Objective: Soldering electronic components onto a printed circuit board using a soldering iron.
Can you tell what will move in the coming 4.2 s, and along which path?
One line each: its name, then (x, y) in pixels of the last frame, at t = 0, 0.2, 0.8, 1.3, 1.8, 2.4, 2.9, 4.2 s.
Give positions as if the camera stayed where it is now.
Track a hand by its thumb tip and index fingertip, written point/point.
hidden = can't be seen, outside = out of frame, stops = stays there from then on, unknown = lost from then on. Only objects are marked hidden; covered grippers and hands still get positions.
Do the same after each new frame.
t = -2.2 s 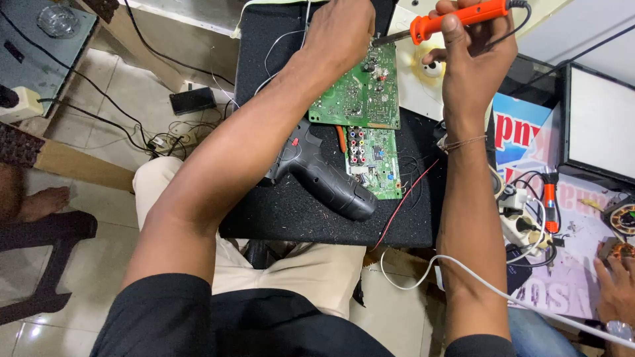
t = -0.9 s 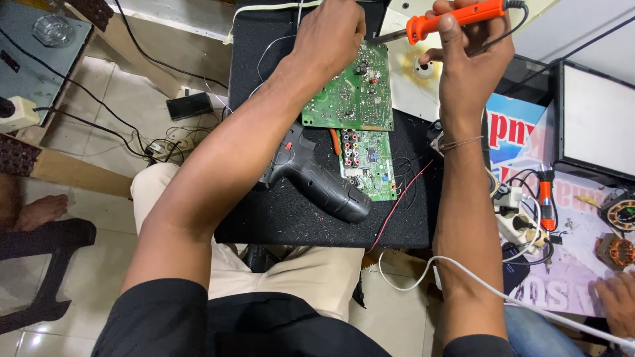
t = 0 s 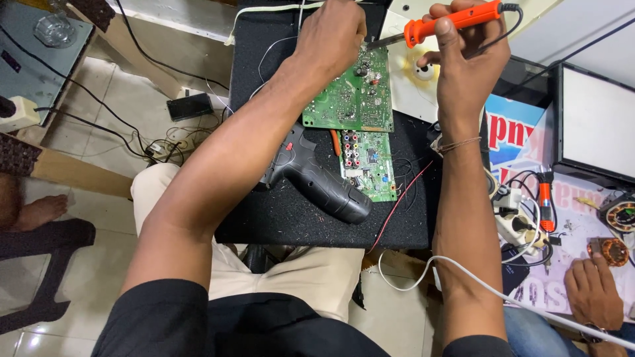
orange soldering iron: (439, 25) (438, 26) (437, 27) (436, 28) (441, 23) (449, 21) (461, 20) (456, 21)
left hand: (352, 36)/(357, 44) (352, 37)/(357, 47) (345, 37)/(358, 45) (349, 38)/(358, 46) (349, 37)/(357, 48) outside/(364, 12) outside/(305, 15) (187, 177)/(189, 177)
right hand: (443, 21)/(456, 6) (443, 20)/(456, 5) (442, 20)/(454, 9) (439, 20)/(452, 9) (448, 18)/(463, 4) (457, 12)/(472, 3) (470, 11)/outside (463, 11)/outside

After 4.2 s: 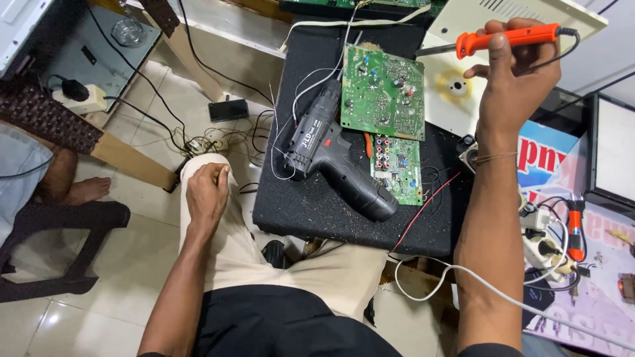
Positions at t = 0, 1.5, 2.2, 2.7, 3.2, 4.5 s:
left hand: (224, 168)/(225, 169) (273, 157)/(263, 138) (261, 156)/(261, 141) (265, 155)/(263, 141) (269, 155)/(263, 141) (277, 156)/(268, 140)

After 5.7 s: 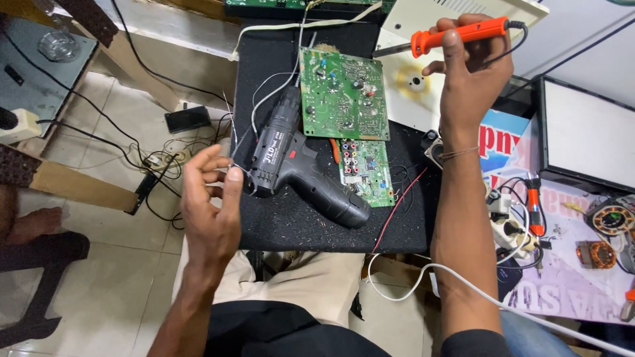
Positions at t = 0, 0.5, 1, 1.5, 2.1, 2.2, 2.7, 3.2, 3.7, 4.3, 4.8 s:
orange soldering iron: (443, 38) (447, 33) (446, 38) (443, 37) (436, 39) (433, 40) (432, 39) (427, 40) (427, 43) (427, 40) (421, 43)
left hand: (233, 170)/(218, 149) (221, 145)/(196, 122) (288, 74)/(277, 51) (351, 47)/(354, 49) (349, 51)/(349, 59) (349, 53)/(348, 59) (352, 53)/(350, 55) (352, 56)/(348, 59) (352, 61)/(350, 62) stops
right hand: (450, 30)/(463, 21) (454, 29)/(468, 21) (454, 32)/(466, 23) (448, 32)/(461, 22) (439, 32)/(453, 23) (437, 32)/(450, 24) (436, 32)/(449, 25) (431, 34)/(444, 26) (431, 35)/(445, 27) (430, 36)/(444, 27) (425, 36)/(439, 28)

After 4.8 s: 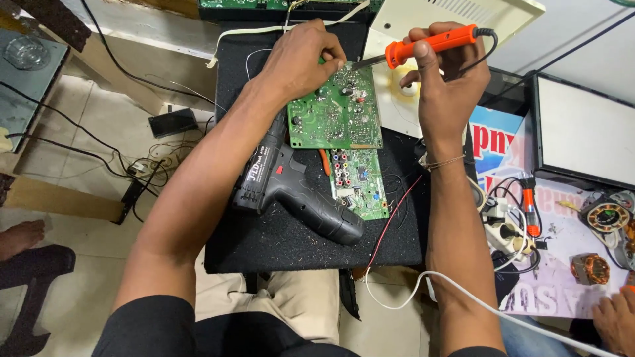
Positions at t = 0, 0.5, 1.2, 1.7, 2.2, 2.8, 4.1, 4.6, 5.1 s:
left hand: (340, 64)/(340, 64) (340, 64)/(341, 63) (339, 60)/(340, 62) (337, 62)/(339, 61) (339, 59)/(341, 50) (337, 64)/(339, 47) stops

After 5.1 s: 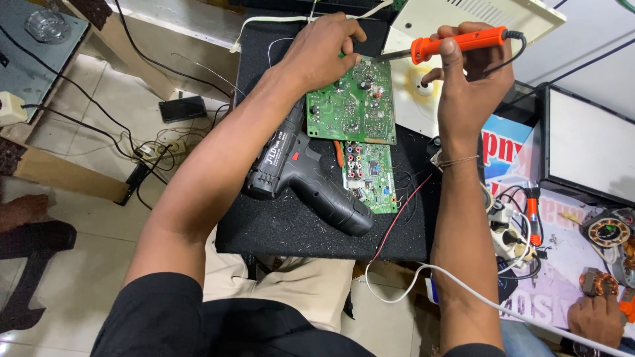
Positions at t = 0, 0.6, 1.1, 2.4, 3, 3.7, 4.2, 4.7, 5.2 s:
orange soldering iron: (443, 45) (447, 44) (449, 43) (461, 42) (463, 42) (458, 44) (463, 40) (469, 42) (473, 41)
thin silver solder wire: (228, 83) (228, 83) (228, 83) (228, 83) (228, 83) (228, 83) (228, 83) (249, 107) (249, 88)
left hand: (358, 58)/(361, 41) (356, 57)/(362, 42) (358, 57)/(363, 39) (372, 12)/outside outside (193, 73)/(189, 58) (207, 48)/(210, 51) (229, 59)/(216, 58) (241, 21)/(245, 24)
right hand: (447, 39)/(463, 31) (453, 35)/(468, 29) (454, 35)/(469, 29) (467, 33)/(481, 27) (469, 34)/(485, 27) (464, 34)/(480, 29) (470, 34)/(484, 27) (476, 35)/(490, 27) (479, 33)/(492, 26)

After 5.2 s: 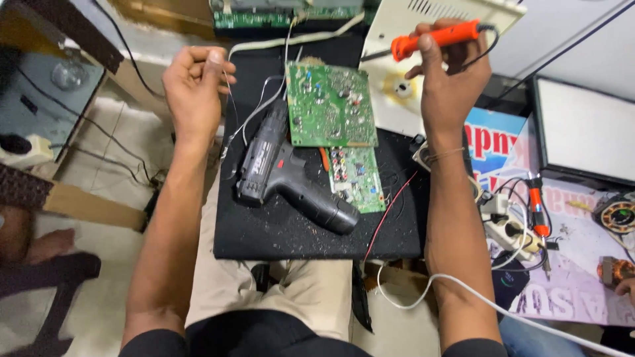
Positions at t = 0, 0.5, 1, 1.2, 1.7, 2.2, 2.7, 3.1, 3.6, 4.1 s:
orange soldering iron: (422, 42) (419, 42) (417, 43) (414, 45) (408, 46) stops
thin silver solder wire: (233, 107) (327, 50) (338, 54) (338, 49) (336, 65) (344, 68) (257, 40) (248, 52) (271, 49) hidden
left hand: (219, 51)/(224, 53) (324, 49)/(327, 45) (328, 56)/(327, 59) (324, 53)/(329, 43) (314, 58)/(317, 63) (307, 64)/(323, 63) (313, 66)/(320, 68) (307, 69)/(320, 69) (311, 67)/(322, 65) (308, 60)/(320, 67)
right hand: (424, 34)/(437, 27) (421, 36)/(435, 28) (420, 36)/(434, 29) (415, 38)/(430, 31) (410, 40)/(424, 32) stops

